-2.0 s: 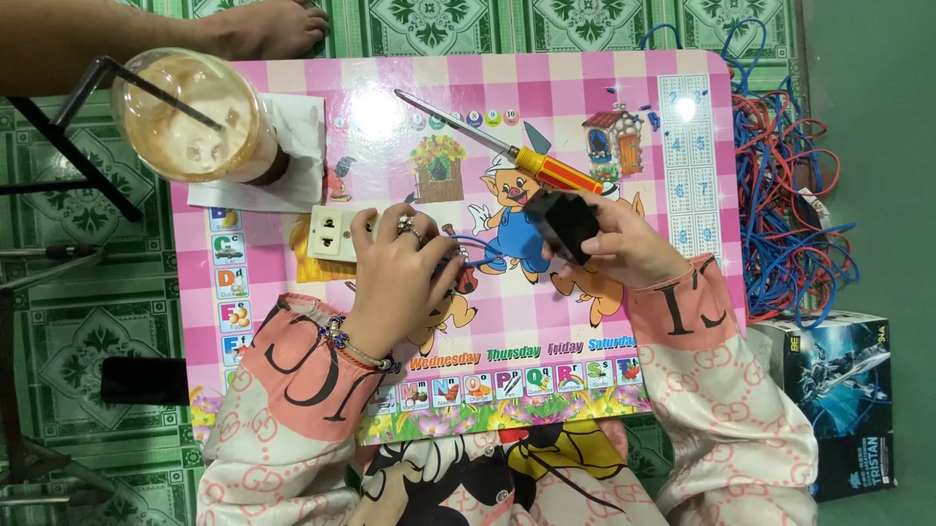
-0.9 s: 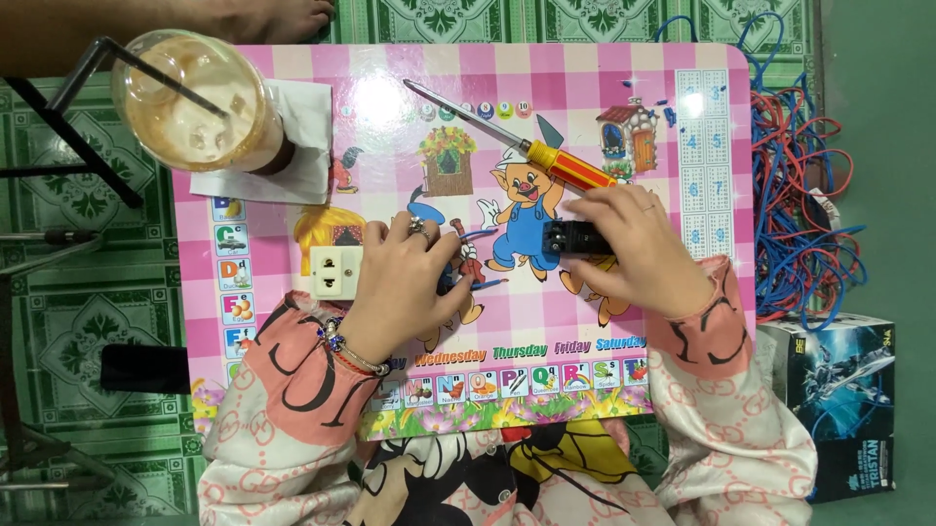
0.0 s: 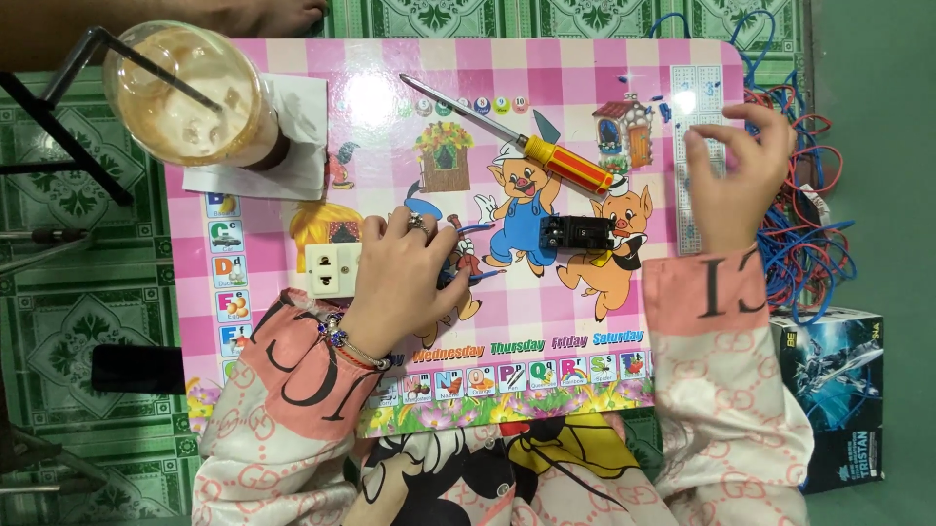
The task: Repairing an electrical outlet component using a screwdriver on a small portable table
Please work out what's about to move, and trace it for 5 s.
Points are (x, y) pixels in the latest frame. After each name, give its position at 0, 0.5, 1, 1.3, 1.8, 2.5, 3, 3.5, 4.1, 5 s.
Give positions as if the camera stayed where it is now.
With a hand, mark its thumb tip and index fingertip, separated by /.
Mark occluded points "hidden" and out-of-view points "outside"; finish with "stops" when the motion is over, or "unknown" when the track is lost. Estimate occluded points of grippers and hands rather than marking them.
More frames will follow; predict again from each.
left hand: (464, 264)/(452, 226) (475, 271)/(464, 253) (490, 269)/(483, 266) (493, 269)/(486, 268) (494, 270)/(487, 269) (501, 271)/(488, 269) (501, 272)/(487, 266) (502, 269)/(484, 266) (489, 253)/(492, 244) (480, 251)/(482, 251)
right hand: (690, 136)/(697, 130) (660, 162)/(673, 162) (507, 279)/(512, 250) (507, 268)/(508, 263) (509, 280)/(515, 268) (507, 276)/(516, 281) (514, 276)/(520, 272) (519, 282)/(525, 260) (561, 246)/(556, 234) (503, 255)/(512, 248)

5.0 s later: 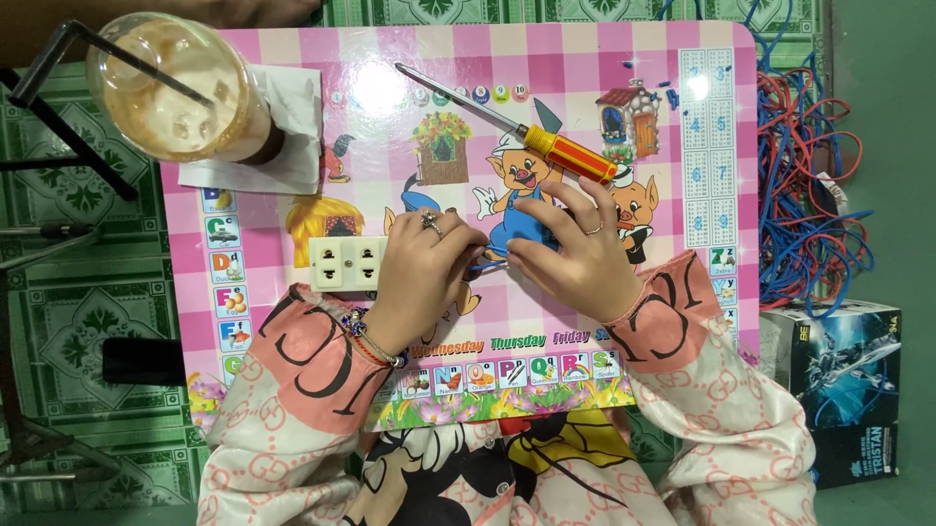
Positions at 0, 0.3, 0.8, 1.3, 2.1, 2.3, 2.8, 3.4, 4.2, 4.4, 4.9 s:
black circuit breaker: (579, 226) (579, 226) (579, 226) (579, 226) (552, 239) (549, 245) (547, 245) (543, 246) (545, 238) (543, 241) (556, 232)
right hand: (505, 249)/(514, 242) (510, 243)/(516, 248) (504, 257)/(510, 233) (505, 260)/(516, 216) (551, 249)/(542, 217) (545, 254)/(533, 227) (539, 256)/(529, 232) (535, 260)/(531, 227) (528, 249)/(521, 237) (529, 254)/(529, 222) (514, 258)/(513, 236)

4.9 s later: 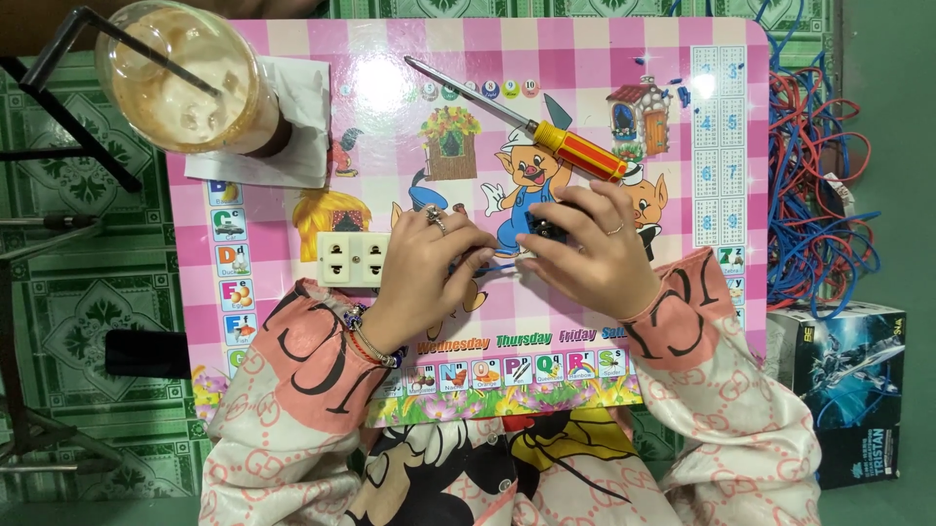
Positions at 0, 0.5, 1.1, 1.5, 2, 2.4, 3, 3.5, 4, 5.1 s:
black circuit breaker: (562, 229) (561, 229) (558, 227) (559, 228) (558, 229) (560, 227) (546, 239) (546, 239) (545, 243) (541, 247)
right hand: (518, 255)/(518, 233) (518, 259)/(525, 265) (544, 243)/(545, 198) (525, 243)/(519, 244) (521, 251)/(526, 256) (523, 274)/(539, 195) (538, 254)/(539, 230) (537, 248)/(536, 237) (530, 249)/(527, 247) (534, 264)/(521, 245)

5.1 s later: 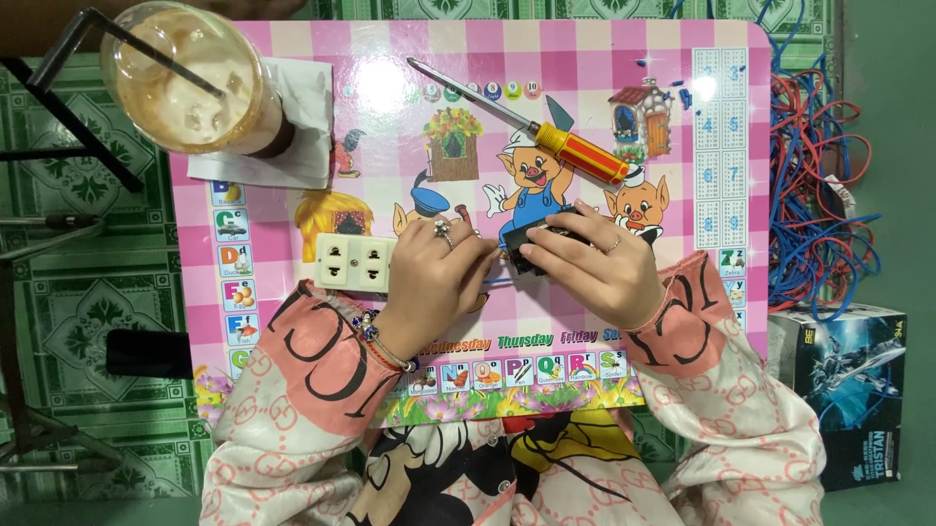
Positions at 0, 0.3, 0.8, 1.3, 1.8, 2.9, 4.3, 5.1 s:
left hand: (494, 247)/(492, 249) (496, 246)/(497, 246) (485, 240)/(490, 237) (479, 239)/(485, 240) (484, 237)/(493, 226) (478, 242)/(479, 236) (495, 275)/(491, 269) (494, 260)/(479, 263)
right hand: (536, 266)/(523, 246) (526, 267)/(522, 243) (515, 264)/(511, 225) (523, 261)/(518, 224) (524, 262)/(518, 225) (524, 262)/(517, 223) (528, 281)/(526, 226) (530, 253)/(527, 215)

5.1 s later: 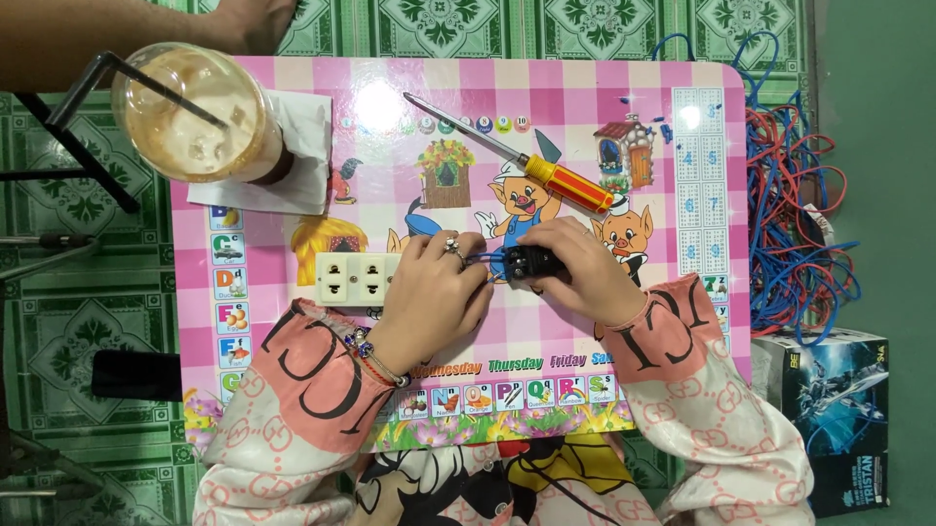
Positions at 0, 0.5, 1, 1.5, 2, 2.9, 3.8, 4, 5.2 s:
left hand: (491, 280)/(477, 283) (496, 282)/(479, 282) (497, 280)/(480, 281) (496, 276)/(489, 273) (495, 269)/(485, 271) (492, 269)/(498, 250) (481, 256)/(484, 259) (476, 258)/(478, 256) (490, 276)/(483, 277)
right hand: (525, 274)/(522, 238) (524, 275)/(520, 241) (521, 275)/(515, 243) (519, 279)/(512, 245) (525, 276)/(515, 243) (522, 276)/(517, 244) (509, 282)/(508, 250) stops

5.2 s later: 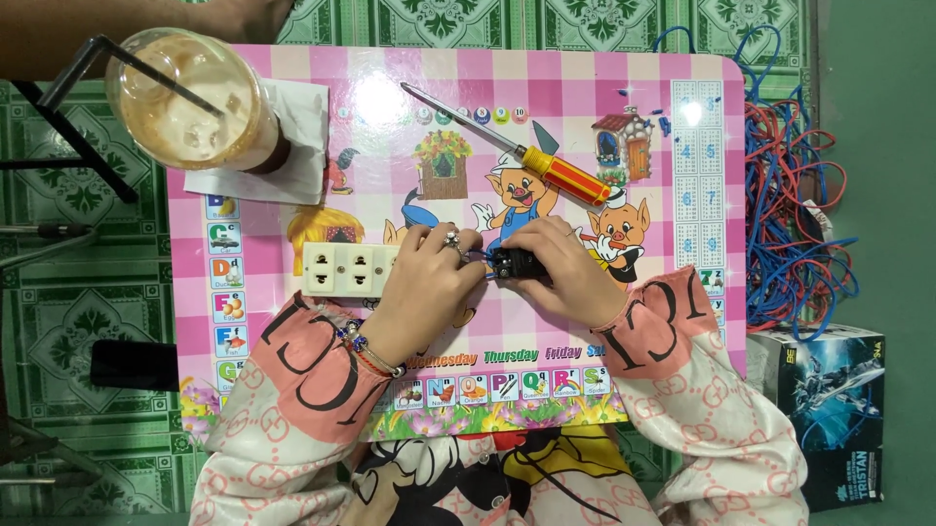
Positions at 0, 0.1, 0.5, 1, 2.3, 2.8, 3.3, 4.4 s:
red and yellow screwdriver: (521, 155) (521, 155) (521, 155) (521, 155) (521, 155) (521, 155) (522, 152) (621, 245)
left hand: (486, 270)/(478, 271) (487, 272)/(476, 272) (492, 271)/(488, 248) (499, 271)/(476, 265) (503, 287)/(481, 259) (484, 269)/(476, 266) (489, 269)/(477, 263) (481, 271)/(475, 262)
right hand: (502, 279)/(501, 244) (502, 278)/(501, 243) (502, 283)/(501, 237) (512, 280)/(504, 237) (525, 283)/(517, 235) (525, 284)/(514, 235) (560, 203)/(585, 166) (673, 233)/(687, 171)

